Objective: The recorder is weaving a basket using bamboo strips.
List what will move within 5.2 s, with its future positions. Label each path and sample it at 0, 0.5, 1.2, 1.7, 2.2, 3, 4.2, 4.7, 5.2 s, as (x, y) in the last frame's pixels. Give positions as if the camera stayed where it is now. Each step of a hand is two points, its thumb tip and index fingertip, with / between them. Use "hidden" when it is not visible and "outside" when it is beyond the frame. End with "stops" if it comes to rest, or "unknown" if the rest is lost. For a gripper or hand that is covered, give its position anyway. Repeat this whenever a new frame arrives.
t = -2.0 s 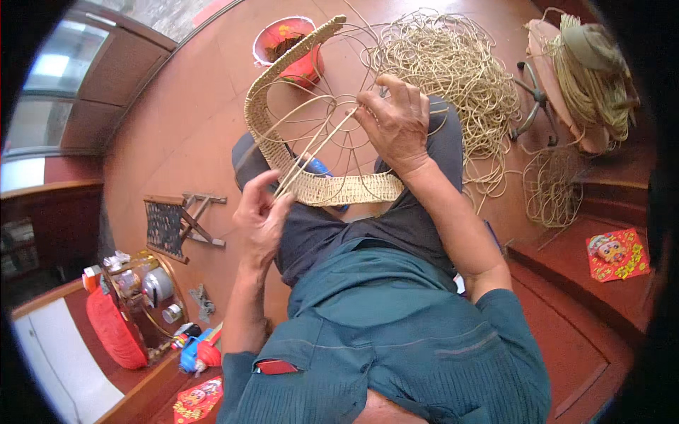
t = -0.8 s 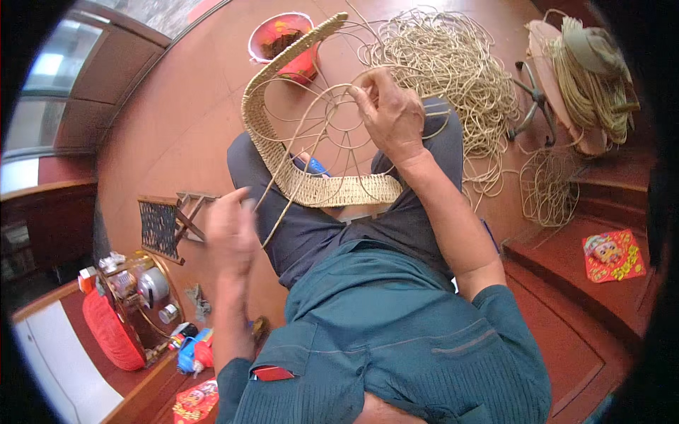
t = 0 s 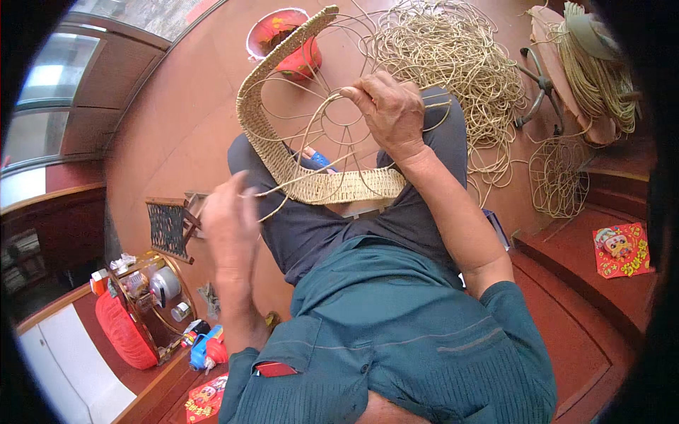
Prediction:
long bamboo weaving strip: (299, 159) (296, 135) (334, 121) (264, 169) (265, 201) (281, 163) (297, 135) (338, 121) (267, 173)
left hand: (249, 194)/(243, 179) (345, 135)/(332, 93) (320, 137)/(315, 124) (196, 258)/(187, 250) (194, 313)/(190, 309) (231, 209)/(231, 206) (345, 131)/(344, 102) (333, 137)/(325, 147) (214, 267)/(206, 272)

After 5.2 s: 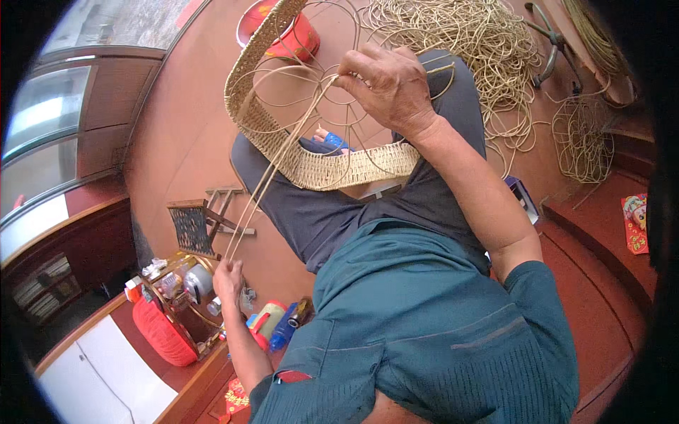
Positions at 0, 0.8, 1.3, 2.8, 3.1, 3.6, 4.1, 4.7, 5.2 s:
partly woven wire-frame basket: (316, 93) (312, 101) (315, 97) (330, 90) (332, 93) (333, 95) (331, 95) (336, 96) (335, 99)
long bamboo weaving strip: (276, 164) (311, 128) (308, 198) (335, 33) (332, 21) (335, 26) (335, 29) (333, 22) (302, 3)
left hand: (240, 261)/(233, 268) (296, 169)/(282, 153) (197, 249)/(193, 250) outside outside outside outside outside (290, 10)/outside
right hand: (341, 80)/(353, 72) (336, 78)/(348, 75) (334, 77)/(348, 74) (341, 75)/(358, 68) (370, 44)/(378, 37) (350, 1)/outside outside outside outside/(329, 0)

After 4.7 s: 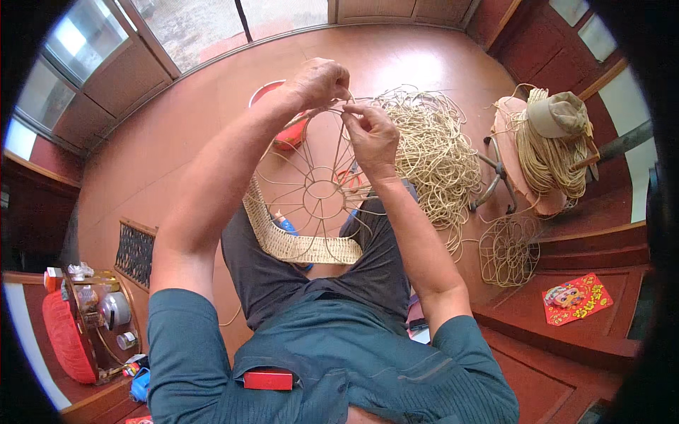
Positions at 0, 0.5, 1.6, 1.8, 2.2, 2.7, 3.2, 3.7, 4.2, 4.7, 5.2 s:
long bamboo weaving strip: (339, 132) (328, 110) (338, 139) (339, 138) (235, 150) (195, 198) (186, 221) (307, 161) (305, 191) (348, 139) (349, 139)
left hand: (346, 93)/(340, 87) (320, 113)/(320, 94) (344, 88)/(346, 83) (342, 97)/(344, 91) (169, 162)/(179, 157) (77, 291)/(85, 294) (53, 255)/(50, 257) (305, 193)/(304, 184) (277, 192)/(275, 187) (349, 142)/(341, 139) (349, 118)/(354, 129)

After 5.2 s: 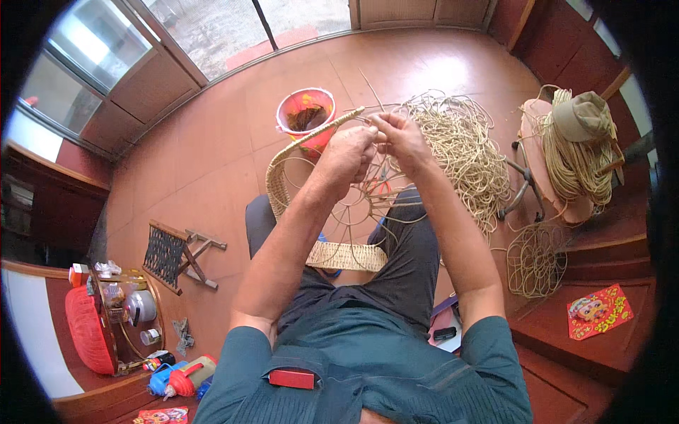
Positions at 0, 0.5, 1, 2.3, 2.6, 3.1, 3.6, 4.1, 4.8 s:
long bamboo weaving strip: (376, 148) (376, 146) (301, 183) (265, 218) (324, 126) (344, 96) (388, 102) (364, 146) (355, 120)
left hand: (374, 128)/(380, 139) (373, 103)/(390, 111) (253, 248)/(253, 248) (166, 275)/(162, 267) (299, 156)/(291, 141) (327, 88)/(324, 90) (392, 92)/(383, 84) (352, 138)/(354, 129) (362, 149)/(359, 151)

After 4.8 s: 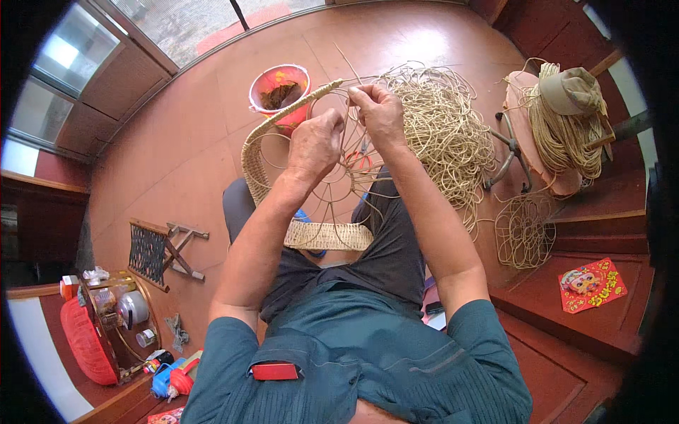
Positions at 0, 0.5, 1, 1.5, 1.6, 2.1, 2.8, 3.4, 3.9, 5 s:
partly woven wire-frame basket: (327, 175) (327, 175) (327, 170) (327, 173) (326, 171) (326, 171) (319, 169) (315, 173) (314, 170) (313, 176)
long bamboo weaving strip: (331, 93) (340, 97) (341, 147) (340, 151) (338, 150) (345, 173) (335, 226) (332, 191) (296, 217) (267, 230)
left hand: (340, 124)/(337, 125) (339, 134)/(335, 132) (333, 151)/(329, 147) (332, 152)/(328, 149) (333, 151)/(331, 149) (330, 159)/(324, 161) (336, 181)/(329, 185) (326, 217)/(331, 222) (263, 285)/(258, 288) (202, 302)/(200, 297)
right hand: (351, 89)/(348, 93) (353, 96)/(356, 93) (326, 208)/(343, 170) (317, 194)/(335, 164) (316, 192)/(331, 166) (332, 201)/(333, 198) (330, 290)/(325, 264) (340, 168)/(339, 155) (342, 165)/(339, 160) (343, 162)/(344, 159)

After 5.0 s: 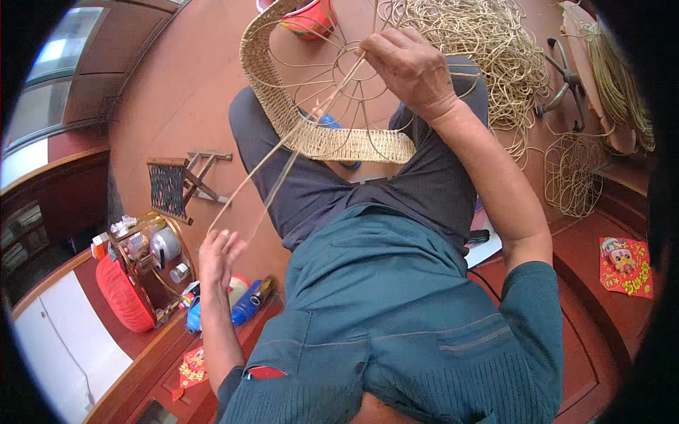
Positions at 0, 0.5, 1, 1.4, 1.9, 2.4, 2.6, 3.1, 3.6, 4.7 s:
partly woven wire-frame basket: (334, 74) (337, 72) (330, 69) (336, 76) (339, 74) (341, 69) stops
long bamboo weaving strip: (284, 143) (276, 159) (259, 158) (327, 90) outside (294, 17) (293, 60) (304, 66) (296, 119) (273, 71)
left hand: (223, 233)/(222, 227) (201, 291)/(199, 289) (213, 282)/(210, 281) (292, 165)/(291, 155) (282, 67)/(281, 57) (297, 79)/(279, 46) (359, 99)/(335, 53) (367, 78)/(348, 39) (252, 193)/(234, 169) (289, 151)/(286, 129)
right hand: (372, 56)/(372, 51) (362, 54)/(370, 47) (355, 51)/(363, 41) (362, 48)/(373, 41) (361, 47)/(376, 36) (370, 52)/(371, 43) (380, 55)/(371, 45) (382, 55)/(374, 45) (361, 56)/(373, 48) (357, 41)/(372, 39)

